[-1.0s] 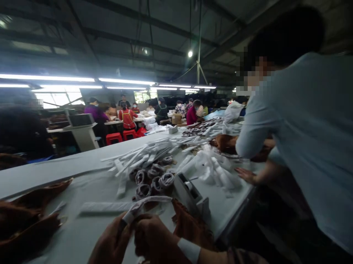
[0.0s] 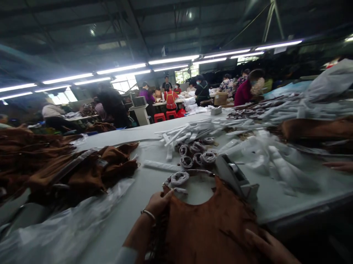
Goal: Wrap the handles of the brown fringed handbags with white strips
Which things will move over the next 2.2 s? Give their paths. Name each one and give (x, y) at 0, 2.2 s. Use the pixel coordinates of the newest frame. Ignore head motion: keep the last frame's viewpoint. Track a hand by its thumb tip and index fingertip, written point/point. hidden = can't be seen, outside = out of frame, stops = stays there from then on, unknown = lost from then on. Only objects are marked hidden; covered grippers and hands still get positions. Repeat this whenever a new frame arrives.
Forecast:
brown fringed handbag: (207, 226) (268, 155)
left hand: (173, 194)/(169, 202) (253, 122)/(251, 124)
right hand: (250, 229)/(244, 228) (335, 135)/(332, 134)

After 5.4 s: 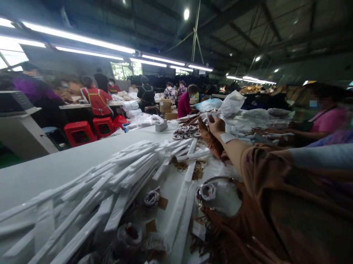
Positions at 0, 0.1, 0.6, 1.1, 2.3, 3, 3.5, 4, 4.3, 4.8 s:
brown fringed handbag: (211, 139) (212, 137) (111, 212) hidden hidden hidden hidden hidden hidden hidden

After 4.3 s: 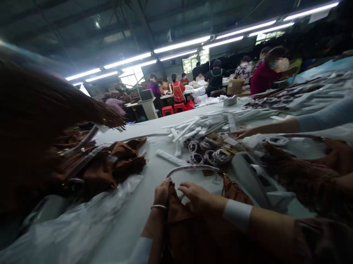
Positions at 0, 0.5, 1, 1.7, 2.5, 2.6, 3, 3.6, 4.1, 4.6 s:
brown fringed handbag: (199, 233) (203, 238) (215, 242) (214, 245) (212, 239) (212, 239) (216, 238) (218, 235) (218, 241) (223, 240)
left hand: (172, 175)/(173, 182) (184, 209)/(182, 205) (189, 216)/(188, 203) (182, 184)/(180, 190) (181, 195)/(180, 193) (181, 195)/(179, 193) (188, 206)/(184, 199) (184, 193)/(189, 192) (182, 198)/(180, 201) (192, 213)/(189, 204)
right hand: (188, 204)/(181, 196) (188, 203)/(186, 204) (186, 192)/(185, 193) (183, 209)/(182, 214) (188, 203)/(184, 196) (185, 206)/(182, 204) (192, 205)/(191, 209) (189, 194)/(189, 198) (194, 205)/(191, 203) (193, 200)/(192, 205)

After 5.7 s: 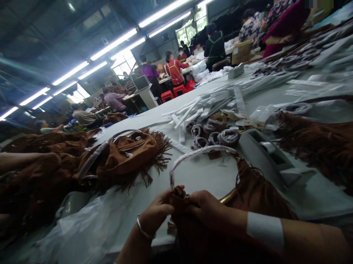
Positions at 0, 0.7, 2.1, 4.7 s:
brown fringed handbag: (232, 224) (235, 225) (239, 221) (242, 179)
left hand: (180, 207)/(184, 189) (174, 194)/(176, 197) (180, 196)/(173, 194) (185, 162)/(181, 159)
right hand: (183, 208)/(183, 215) (183, 208)/(183, 205) (181, 198)/(186, 204) (268, 82)/(266, 90)

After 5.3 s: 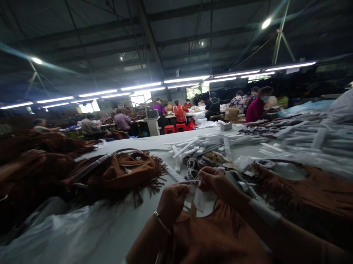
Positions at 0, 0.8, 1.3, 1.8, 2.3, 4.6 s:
brown fringed handbag: (212, 238) (193, 233) (195, 234) (196, 232) (195, 229) (191, 231)
paper hang tag: (199, 202) (207, 211) (197, 211) hidden hidden hidden
left hand: (189, 189)/(191, 196) (170, 186)/(171, 190) (170, 195)/(173, 199) unknown
right hand: (199, 174)/(201, 180) (180, 191)/(182, 198) (174, 194)/(172, 198) (173, 192)/(173, 194) (179, 193)/(182, 194) (168, 190)/(168, 190)

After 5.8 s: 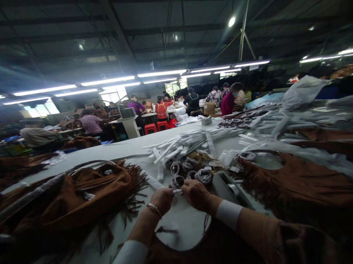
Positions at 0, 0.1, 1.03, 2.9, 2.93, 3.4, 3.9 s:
brown fringed handbag: (212, 246) (213, 240) (200, 255) hidden hidden hidden hidden
right hand: (184, 191)/(183, 192) (183, 186)/(183, 187) (181, 218)/(179, 208) (226, 169)/(223, 170) (231, 171)/(229, 172) (238, 179)/(236, 181) (252, 181)/(253, 183)

